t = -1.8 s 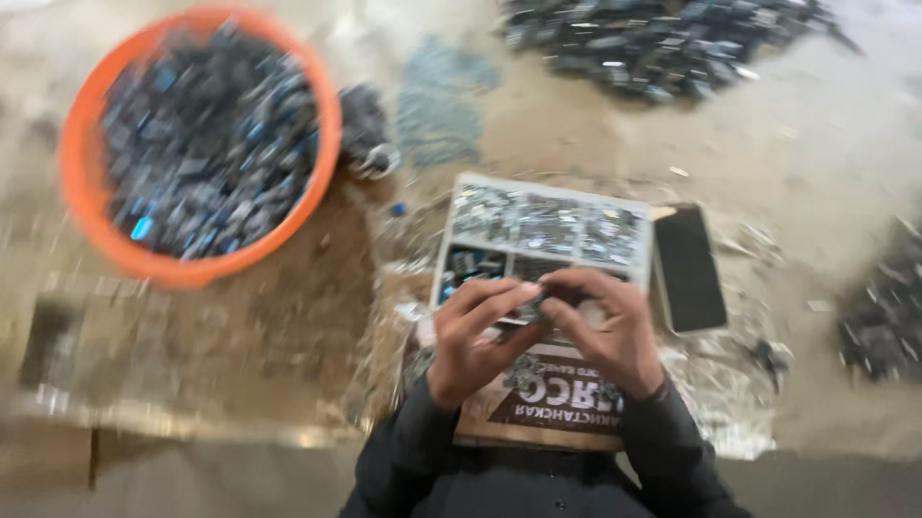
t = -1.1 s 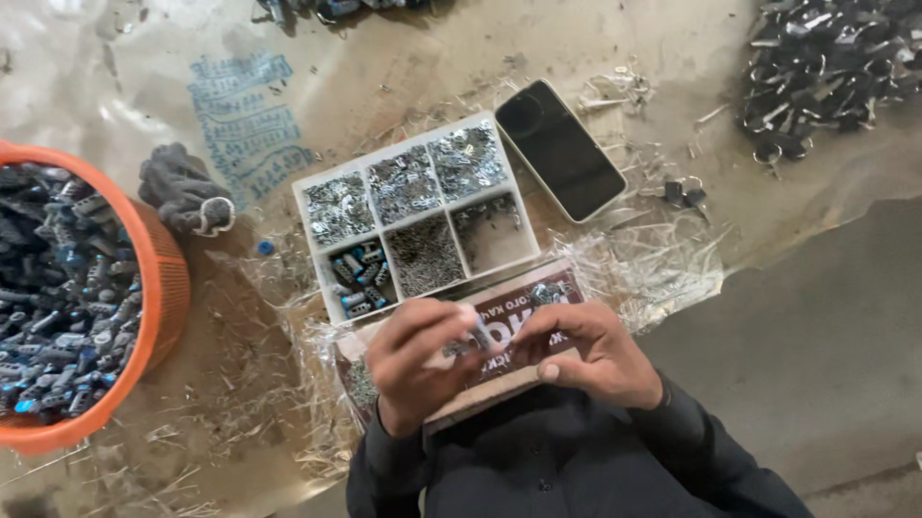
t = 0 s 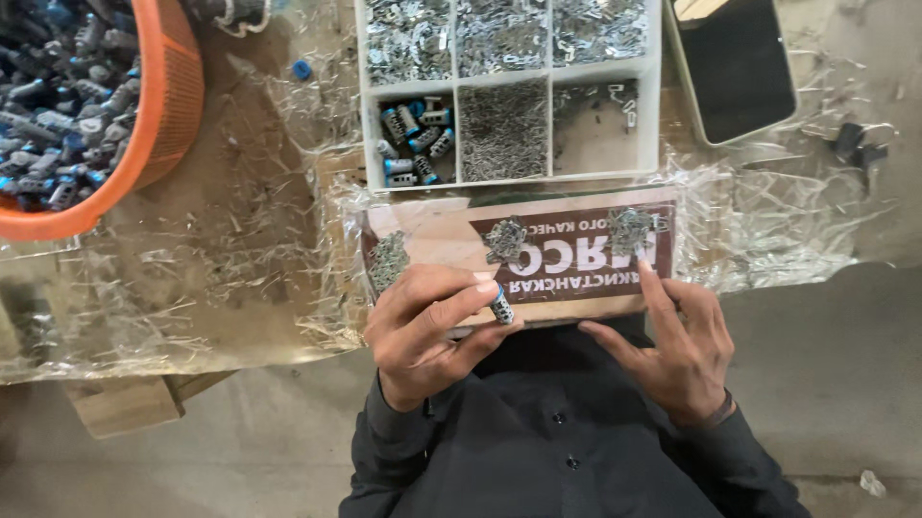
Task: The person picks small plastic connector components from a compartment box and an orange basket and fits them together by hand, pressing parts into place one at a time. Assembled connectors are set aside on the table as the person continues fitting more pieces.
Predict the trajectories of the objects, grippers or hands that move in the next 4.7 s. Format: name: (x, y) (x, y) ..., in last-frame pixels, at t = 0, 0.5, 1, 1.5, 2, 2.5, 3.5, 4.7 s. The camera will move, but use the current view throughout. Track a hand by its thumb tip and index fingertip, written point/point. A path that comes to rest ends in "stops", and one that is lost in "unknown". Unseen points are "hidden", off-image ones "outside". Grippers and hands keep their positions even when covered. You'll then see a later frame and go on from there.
grey lock cylinder with blue cap: (500, 305) (560, 322) (575, 326) (580, 320) (566, 323) (572, 324) (585, 332) (508, 313)
left hand: (516, 321)/(487, 288) (571, 341)/(558, 303) (571, 345)/(565, 307) (571, 344)/(578, 310) (568, 347)/(560, 307) (575, 345)/(567, 308) (578, 349)/(576, 310) (509, 325)/(486, 291)
right hand: (591, 326)/(644, 265) (618, 340)/(629, 330) (593, 315)/(608, 314) (593, 326)/(593, 297) (585, 323)/(624, 265) (596, 319)/(624, 291) (607, 332)/(616, 322) (544, 333)/(540, 307)

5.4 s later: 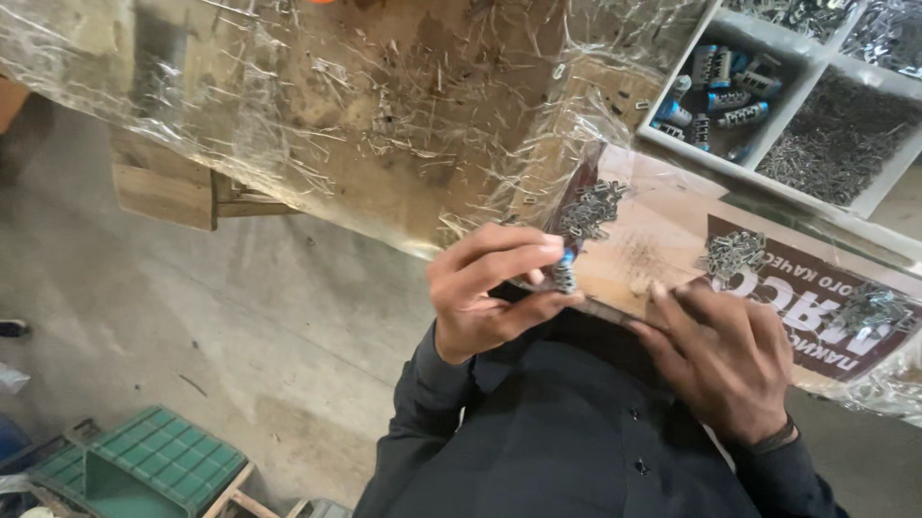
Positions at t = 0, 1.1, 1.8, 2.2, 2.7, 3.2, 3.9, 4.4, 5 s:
grey lock cylinder with blue cap: (565, 272) (689, 356) (535, 270) (582, 285) (685, 355) (726, 362) (718, 366) (654, 281) (698, 331)
left hand: (575, 291)/(552, 249) (676, 373)/(696, 334) (551, 295)/(527, 250) (591, 308)/(574, 261) (685, 379)/(692, 332) (721, 381)/(747, 340) (719, 387)/(752, 353) (651, 309)/(651, 259) (697, 358)/(703, 309)
right hand: (640, 332)/(660, 289) (694, 362)/(717, 354) (590, 309)/(607, 268) (642, 329)/(665, 295) (717, 363)/(731, 347) (737, 378)/(749, 371) (716, 379)/(733, 351) (683, 348)/(733, 313) (713, 388)/(734, 384)

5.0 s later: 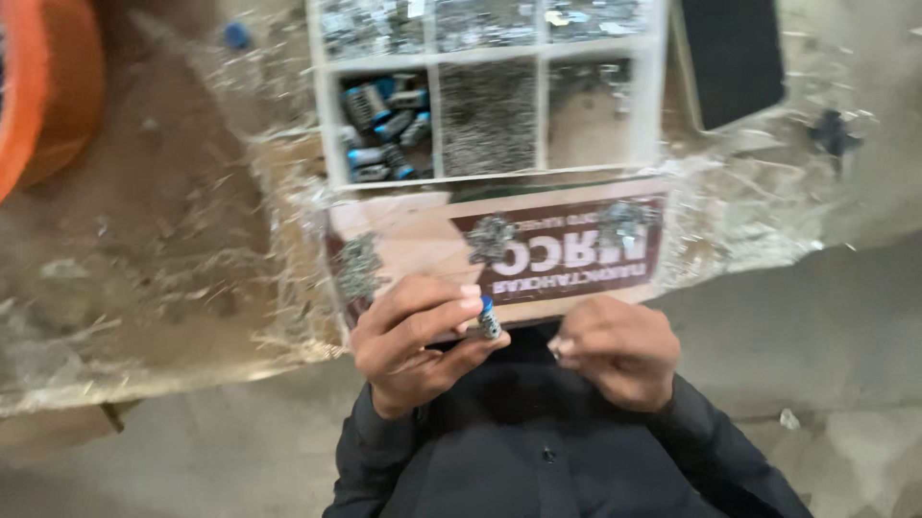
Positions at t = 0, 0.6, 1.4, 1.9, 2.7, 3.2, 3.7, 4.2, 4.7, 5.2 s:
grey lock cylinder with blue cap: (488, 319) (543, 326) (522, 333) (306, 359) (517, 335) (533, 330) (537, 327) (550, 284) (540, 277) (538, 298)
left hand: (507, 339)/(475, 302) (544, 345)/(530, 306) (518, 347)/(502, 318) (340, 367)/(275, 356) (520, 348)/(503, 317) (532, 350)/(522, 314) (533, 344)/(529, 314) (535, 307)/(549, 283) (532, 292)/(540, 261) (542, 313)/(541, 284)
right hand: (556, 342)/(561, 335) (562, 326)/(574, 328) (546, 329)/(539, 299) (421, 336)/(405, 280) (536, 336)/(553, 338) (548, 322)/(583, 329) (571, 323)/(579, 278) (700, 233)/(726, 199) unknown

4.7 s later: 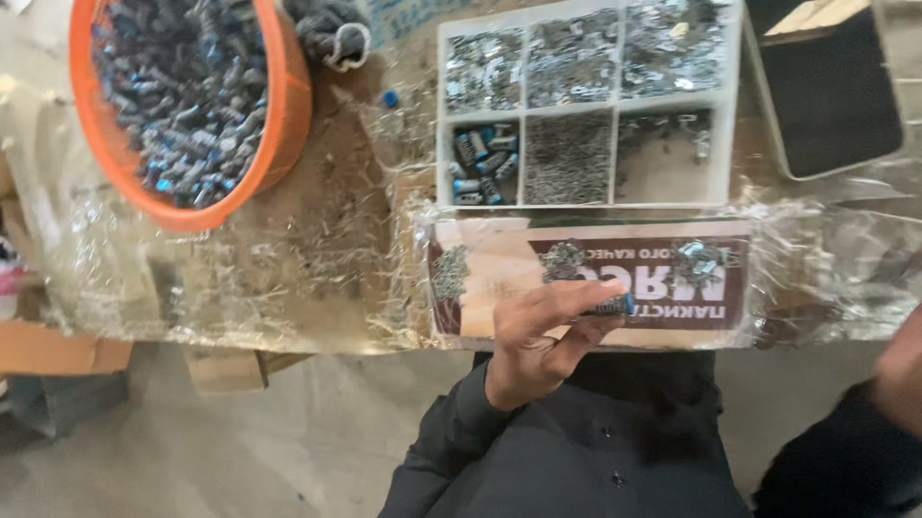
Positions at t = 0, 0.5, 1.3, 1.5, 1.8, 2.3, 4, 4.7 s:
grey lock cylinder with blue cap: (612, 305) (606, 323) (574, 322) (590, 320) (678, 247) hidden hidden hidden
key with black head: hidden (664, 326) (617, 320) (626, 311) (685, 198) hidden hidden hidden
left hand: (605, 319)/(611, 289) (610, 338)/(608, 309) (576, 336)/(559, 302) (581, 338)/(567, 309) (540, 314)/(516, 293) (523, 290)/(510, 281) (626, 345)/(647, 310) (496, 169)/(491, 157)

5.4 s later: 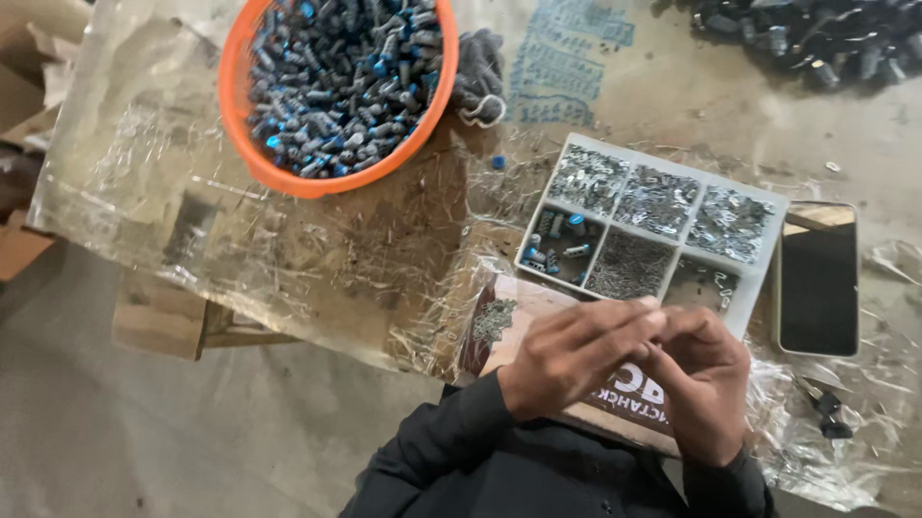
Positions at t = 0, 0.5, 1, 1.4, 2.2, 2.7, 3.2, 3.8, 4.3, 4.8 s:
grey lock cylinder with blue cap: hidden (627, 261) (624, 266) (624, 270) (627, 278) (611, 289) (613, 283) (613, 290) (624, 285) (627, 290)
left hand: (637, 356)/(651, 316) (628, 279)/(628, 234) (629, 287)/(627, 247) (625, 289)/(624, 248) (630, 294)/(627, 254) (632, 300)/(635, 268) (627, 298)/(628, 264) (631, 302)/(635, 275) stops
right hand: (644, 349)/(656, 338) (643, 253)/(648, 248) (648, 272)/(656, 260) (644, 273)/(646, 279) (646, 271)/(651, 276) (638, 289)/(640, 284) (644, 291)/(639, 281) (640, 295)/(639, 291) (648, 284)/(649, 288) (648, 279)/(648, 283)

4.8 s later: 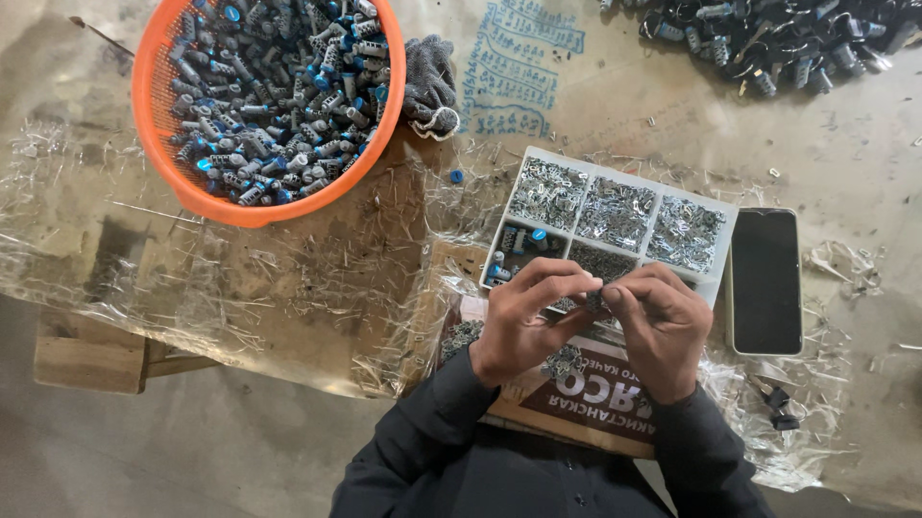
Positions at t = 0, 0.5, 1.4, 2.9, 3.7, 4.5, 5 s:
left hand: (593, 314)/(595, 283) (595, 313)/(594, 279) (590, 303)/(582, 269) (588, 303)/(589, 272) stops
right hand: (608, 288)/(608, 291) (620, 280)/(641, 270) (605, 290)/(605, 290) (593, 296)/(605, 290) (632, 268)/(640, 263) (602, 291)/(614, 282) (614, 282)/(612, 276)

